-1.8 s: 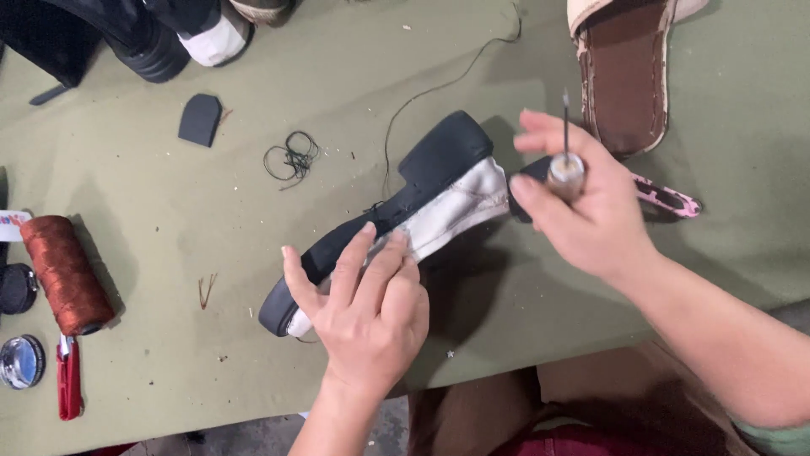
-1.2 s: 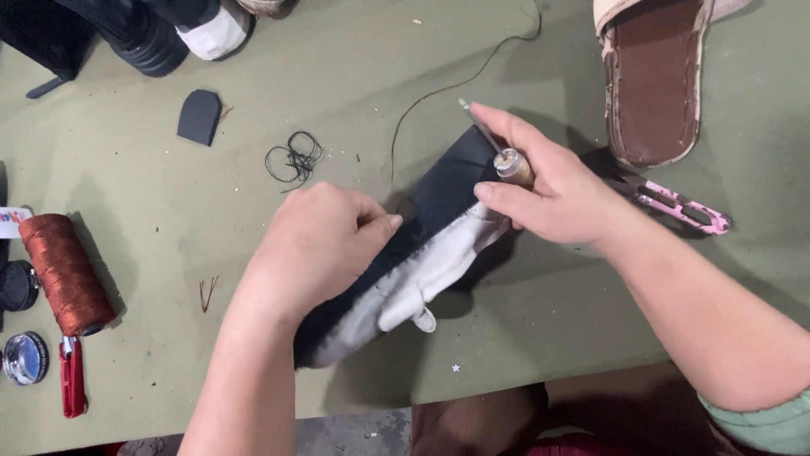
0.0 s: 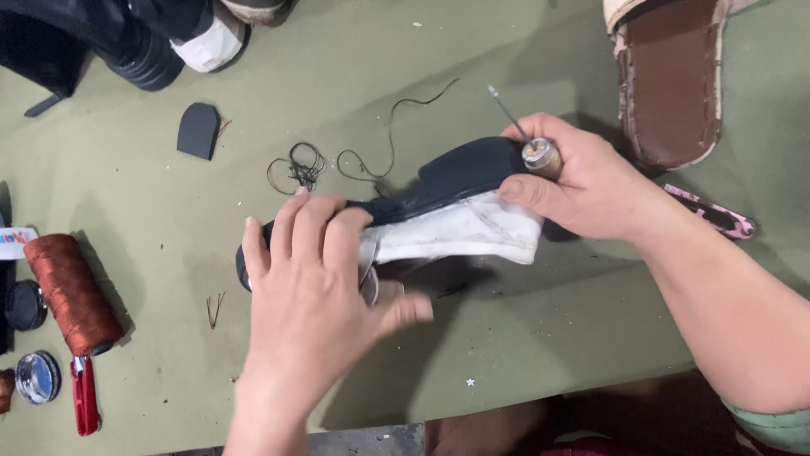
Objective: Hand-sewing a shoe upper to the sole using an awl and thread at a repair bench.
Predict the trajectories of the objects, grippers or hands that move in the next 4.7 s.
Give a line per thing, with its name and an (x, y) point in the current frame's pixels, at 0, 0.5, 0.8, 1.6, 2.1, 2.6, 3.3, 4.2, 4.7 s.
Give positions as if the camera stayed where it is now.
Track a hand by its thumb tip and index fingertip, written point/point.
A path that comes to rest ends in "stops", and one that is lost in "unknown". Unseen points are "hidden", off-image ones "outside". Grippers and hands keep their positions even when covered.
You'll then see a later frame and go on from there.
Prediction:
white loafer with black sole: (395, 225) (416, 219) (417, 220) (424, 228) (428, 219) (390, 261) (408, 231) (411, 219) (412, 218)
wooden-handled awl: (537, 152) (557, 117) (631, 116) (471, 287) (470, 283) (474, 311) (476, 289) (455, 286) (445, 284)
left hand: (409, 312)/(355, 220) (363, 240)/(373, 218) (364, 241)/(366, 231) (373, 248)/(373, 226) (378, 248)/(376, 233) (350, 289)/(377, 300) (374, 262)/(369, 241) (364, 248)/(365, 237) (361, 252)/(363, 241)
right hand: (504, 188)/(506, 151) (514, 133)/(521, 131) (584, 163)/(592, 122) (481, 320)/(479, 273) (479, 320)/(475, 272) (484, 340)/(482, 297) (486, 322)/(480, 281) (460, 317)/(455, 284) (453, 318)/(454, 271)

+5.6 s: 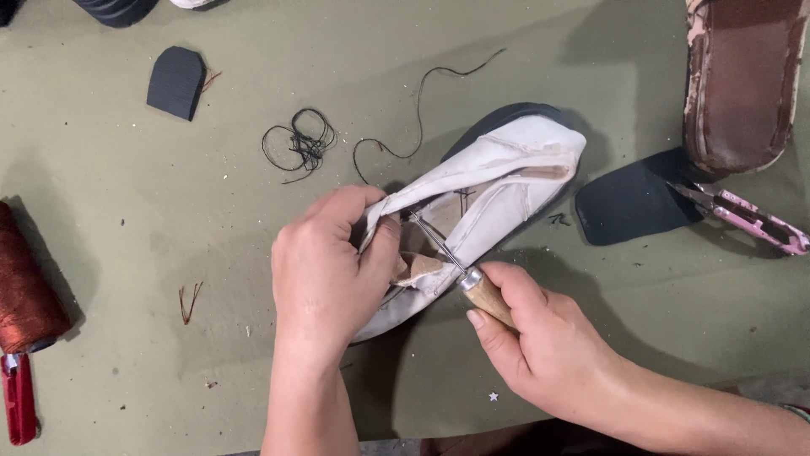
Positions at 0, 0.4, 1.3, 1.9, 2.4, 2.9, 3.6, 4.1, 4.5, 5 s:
white loafer with black sole: (445, 218) (443, 215) (458, 266) (454, 260) (447, 253) (442, 249) (473, 255) (466, 261) stops
wooden-handled awl: (472, 280) (476, 279) (498, 325) (504, 319) (504, 318) (491, 323) (499, 306) (503, 307) (451, 247) (449, 250)
long black sewing thread: (419, 133) (419, 133) (419, 133) (419, 133) (419, 133) (419, 133) (418, 137) (423, 127) (424, 110) (420, 110)
left hand: (379, 222)/(391, 218) (388, 232)/(389, 218) (403, 329)/(398, 306) (378, 302)/(402, 313) (372, 298)/(401, 307) (370, 302)/(399, 301) (369, 247)/(393, 238) (415, 238)/(403, 260) (438, 214)/(406, 231) (433, 203)/(400, 228)
right hand: (479, 320)/(481, 281) (480, 317)/(483, 286) (494, 347)/(499, 303) (498, 338)/(510, 299) (494, 328)/(511, 300) (477, 334)/(487, 316) (492, 318)/(494, 291) (498, 318)/(487, 286) (512, 322)/(495, 284) (501, 329)/(494, 289)

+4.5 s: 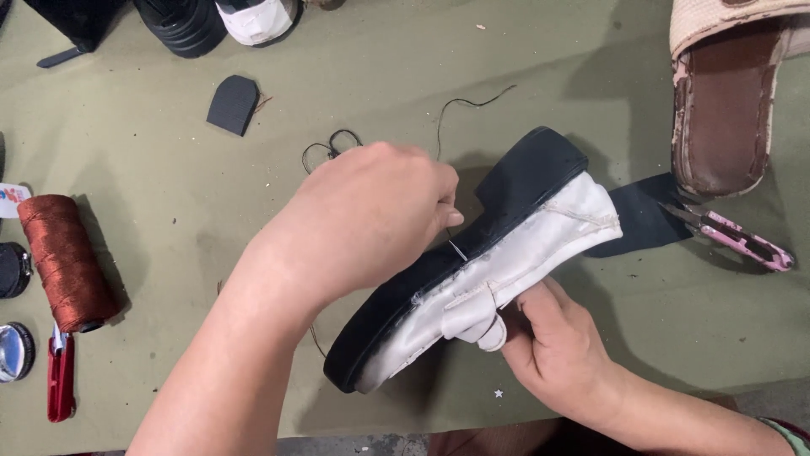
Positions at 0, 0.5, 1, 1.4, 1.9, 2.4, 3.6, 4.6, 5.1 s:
white loafer with black sole: (478, 266) (476, 269) (485, 268) (491, 273) (494, 278) (490, 276) (482, 240) (472, 252) (463, 254)
wooden-handled awl: (461, 252) (458, 256) (458, 258) (473, 267) (476, 269) (478, 270) (503, 313) (523, 320) (519, 318)
long black sewing thread: (440, 133) (439, 132) (444, 149) (450, 165) (460, 168) (459, 168) (458, 153) stops
left hand: (450, 215)/(422, 229) (446, 207)/(417, 227) (450, 259)/(417, 266) (455, 289)/(445, 300) (459, 286)/(444, 299) (445, 311)/(455, 297) (426, 283)/(423, 238) (416, 302)/(416, 250) (416, 297)/(418, 245)
right hand: (513, 322)/(499, 286) (504, 331)/(498, 292) (503, 326)/(492, 293) (498, 312)/(490, 318) (505, 312)/(499, 318) (513, 321)/(503, 316) (505, 332)/(516, 281) (544, 332)/(533, 347) (545, 332)/(527, 336)

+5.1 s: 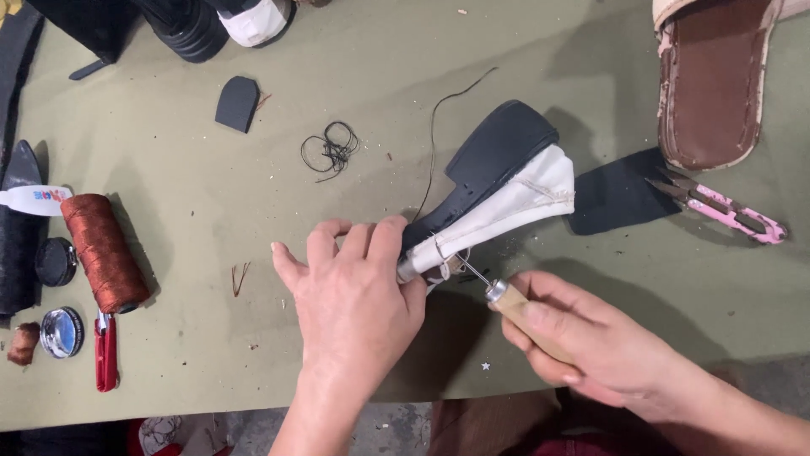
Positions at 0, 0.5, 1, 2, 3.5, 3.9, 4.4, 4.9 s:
white loafer with black sole: (440, 234) (438, 229) (428, 213) (427, 211) (423, 203) (437, 205) stops
wooden-handled awl: (500, 294) (494, 289) (508, 293) (631, 172) hidden (524, 183) hidden hidden
long black sewing thread: (433, 139) (433, 139) (433, 139) (433, 139) (450, 207) (491, 72) (453, 262) (448, 248)
left hand: (398, 275)/(397, 226) (400, 270)/(397, 223) (393, 258)/(381, 213) (394, 249)/(380, 204) (389, 238)/(365, 208) (397, 254)/(383, 215) (397, 266)/(388, 219) (386, 249)/(385, 214)
right hand: (522, 306)/(508, 311) (521, 303)/(500, 305) (530, 299)/(514, 314) (578, 222)/(582, 196) (462, 209)/(458, 201) (453, 221)/(454, 218) (477, 259)/(476, 266) (462, 222)/(484, 223)

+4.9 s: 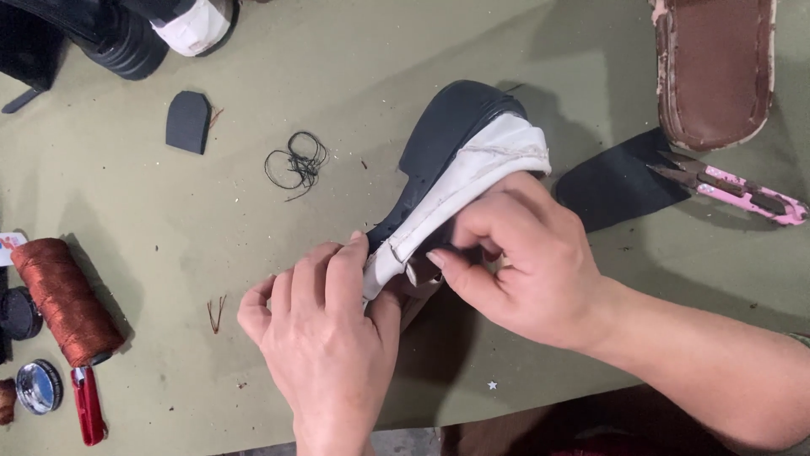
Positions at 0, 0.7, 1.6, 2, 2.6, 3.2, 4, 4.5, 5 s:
white loafer with black sole: (418, 228) (430, 229) (435, 252) (435, 252) (436, 245) (455, 271) (450, 261) (436, 238) (428, 227)
long black sewing thread: (433, 276) (514, 88) (471, 231) (455, 288) (476, 292) (498, 297) (506, 295) (513, 294) (587, 345)
left hand: (364, 283)/(357, 245) (369, 279)/(374, 255) (369, 296)/(378, 266) (377, 288)/(380, 266) (370, 285)/(376, 265) (392, 282)/(399, 284) (389, 281)/(395, 275) (373, 281)/(375, 265) (369, 287)/(359, 256)
right hand: (444, 250)/(470, 251) (469, 246)/(467, 260) (477, 273)/(473, 270) (472, 302)/(477, 308) (455, 275)/(460, 280) (507, 304)/(510, 320) (483, 287)/(461, 293) (538, 319)/(533, 335) (709, 412)/(700, 435)

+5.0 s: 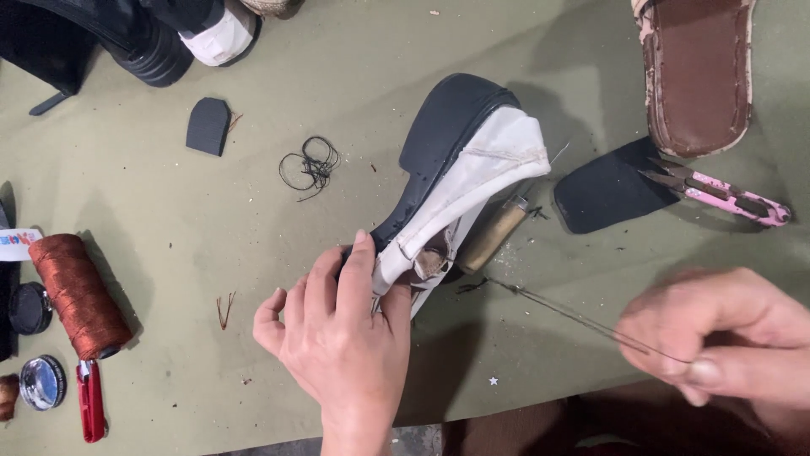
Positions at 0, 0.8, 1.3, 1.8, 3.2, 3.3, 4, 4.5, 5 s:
white loafer with black sole: (430, 218) (425, 215) (427, 216) (410, 213) (416, 220) (415, 221) (439, 213) (455, 228) (453, 226)
long black sewing thread: (576, 317) (604, 264) (608, 258) (596, 260) (597, 241) (591, 240) (587, 50) stops
left hand: (373, 273)/(365, 242) (373, 269)/(359, 236) (362, 272)/(374, 216) (385, 227)/(357, 256) (381, 232)/(369, 224) (381, 229)/(371, 222) (403, 251)/(383, 225) (479, 302)/(459, 290) (472, 285)/(462, 288)

